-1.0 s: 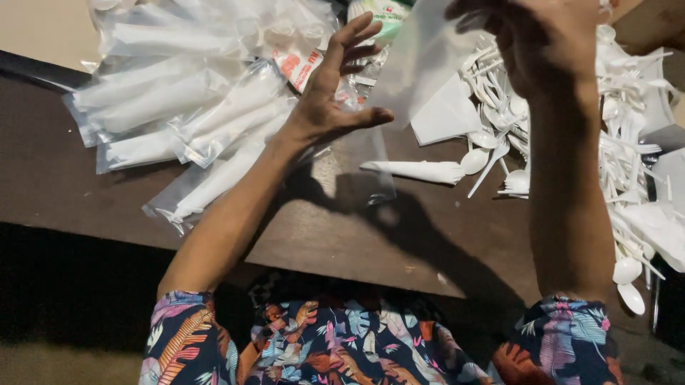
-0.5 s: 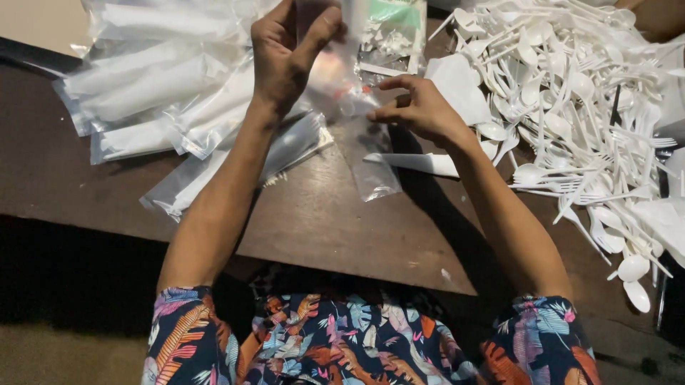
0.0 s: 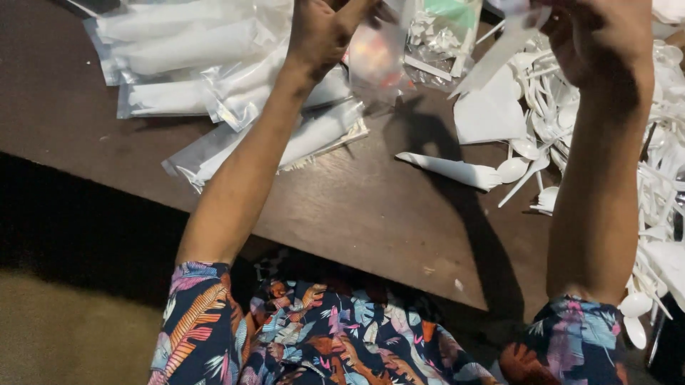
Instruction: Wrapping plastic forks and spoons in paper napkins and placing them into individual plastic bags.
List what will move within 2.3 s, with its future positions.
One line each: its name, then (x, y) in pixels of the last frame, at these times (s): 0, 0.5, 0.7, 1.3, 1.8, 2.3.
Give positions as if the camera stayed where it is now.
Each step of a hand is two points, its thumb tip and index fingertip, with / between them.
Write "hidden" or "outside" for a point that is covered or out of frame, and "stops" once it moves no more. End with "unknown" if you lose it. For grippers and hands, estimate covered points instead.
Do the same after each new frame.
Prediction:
clear plastic bag: (377, 51) (384, 38) (388, 63) (436, 152) (389, 152) (382, 180)
clear plastic bag: (495, 53) outside (433, 9) hidden hidden hidden
left hand: outside/(388, 10) (395, 3)/(396, 13) (412, 34)/(412, 45) (471, 140)/(463, 137) (418, 150)/(410, 152) (429, 179)/(409, 155)
right hand: (490, 1)/(502, 3) (394, 23)/outside outside (494, 123)/(491, 125) (483, 170)/(478, 156) (480, 181)/(477, 166)

